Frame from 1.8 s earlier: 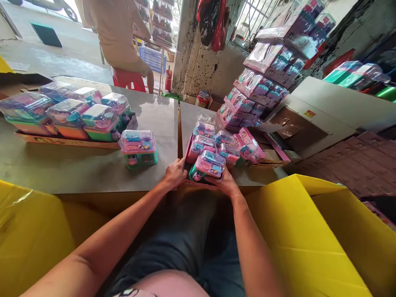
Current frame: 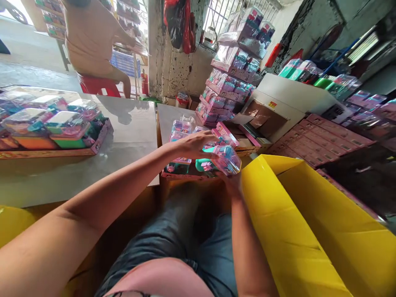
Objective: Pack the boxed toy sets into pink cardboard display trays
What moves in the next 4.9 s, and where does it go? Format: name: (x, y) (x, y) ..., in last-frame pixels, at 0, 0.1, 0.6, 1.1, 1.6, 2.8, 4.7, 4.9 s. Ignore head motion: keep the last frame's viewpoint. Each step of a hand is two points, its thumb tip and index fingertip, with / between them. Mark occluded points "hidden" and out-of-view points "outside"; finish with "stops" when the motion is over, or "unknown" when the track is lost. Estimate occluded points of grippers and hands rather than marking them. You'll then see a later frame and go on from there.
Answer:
pink display tray with toy sets: (189, 163) (189, 163) (189, 163) (189, 163) (189, 163) (189, 163) (154, 159) (141, 149)
green toy box with clear pink lid: (178, 165) (178, 165) (178, 165) (178, 165) (178, 165) (178, 165) (135, 167) (123, 152)
green toy box with clear pink lid: (220, 161) (216, 160) (208, 160) (203, 161) (204, 163) (204, 169) (170, 159) (155, 145)
left hand: (216, 160)/(220, 145) (212, 162)/(217, 147) (198, 162)/(205, 148) (192, 165)/(194, 154) (193, 161)/(198, 151) (193, 132)/(190, 128) (109, 151)/(126, 160) (91, 137)/(112, 144)
right hand: (216, 172)/(228, 158) (214, 171)/(225, 157) (206, 165)/(215, 148) (195, 162)/(195, 159) (195, 159)/(193, 150) (197, 129)/(196, 127) unknown

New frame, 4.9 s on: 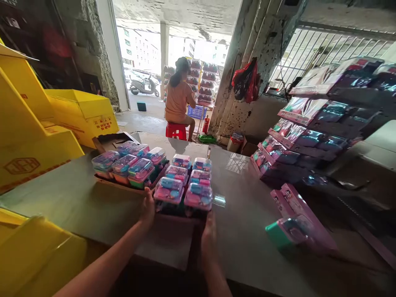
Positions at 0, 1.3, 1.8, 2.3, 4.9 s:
pink display tray with toy sets: (184, 196) (186, 161) stops
green toy box with clear pink lid: (169, 196) (178, 157) stops
green toy box with clear pink lid: (198, 200) (198, 159) stops
green toy box with clear lid: (286, 233) (286, 233) (286, 233) (289, 223) outside
right hand: (210, 209)/(212, 203) (181, 199)/(183, 192) (271, 276)/(265, 258) unknown

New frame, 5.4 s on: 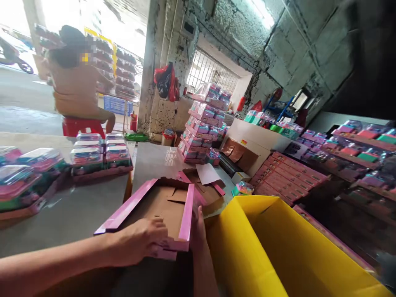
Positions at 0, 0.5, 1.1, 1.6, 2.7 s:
pink cardboard display tray: (164, 215) (148, 227) (148, 223) (139, 220) (133, 224)

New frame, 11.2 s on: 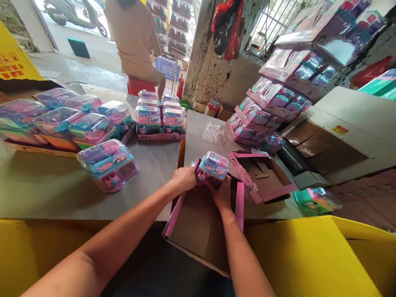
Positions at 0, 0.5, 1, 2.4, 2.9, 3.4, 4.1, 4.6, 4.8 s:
pink cardboard display tray: (204, 216) (208, 218) (202, 218) (223, 250) (223, 250) (207, 213) stops
pink toy box with clear blue lid: (108, 165) (108, 165) (109, 171) outside (259, 215) (264, 177) (250, 176) (243, 176) (241, 176)
left hand: (195, 177)/(193, 175) (192, 177)/(191, 174) (119, 162)/(109, 142) outside/(278, 261) (255, 244)/(267, 190) (266, 188)/(262, 159) unknown

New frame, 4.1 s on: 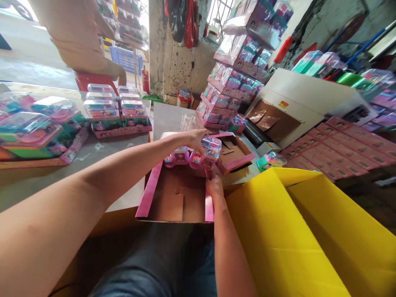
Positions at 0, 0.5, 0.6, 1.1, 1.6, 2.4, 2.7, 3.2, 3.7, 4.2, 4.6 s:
pink toy box with clear blue lid: (176, 153) (176, 153) (176, 153) (176, 153) (170, 149) (176, 151) (175, 152) (177, 153) (174, 151) (171, 150) (170, 149)
pink toy box with clear blue lid: (210, 151) (207, 154) (207, 154) (198, 155) (200, 155) (200, 155) (204, 152) (204, 156) stops
right hand: (208, 179)/(205, 169) (208, 172)/(205, 172) (208, 172)/(206, 173) (186, 154)/(198, 136) (173, 148)/(178, 133) (197, 159)/(197, 138) (208, 155)/(218, 140) (192, 164)/(192, 150) (190, 159)/(188, 150) (188, 164)/(185, 156) (186, 166)/(183, 159)

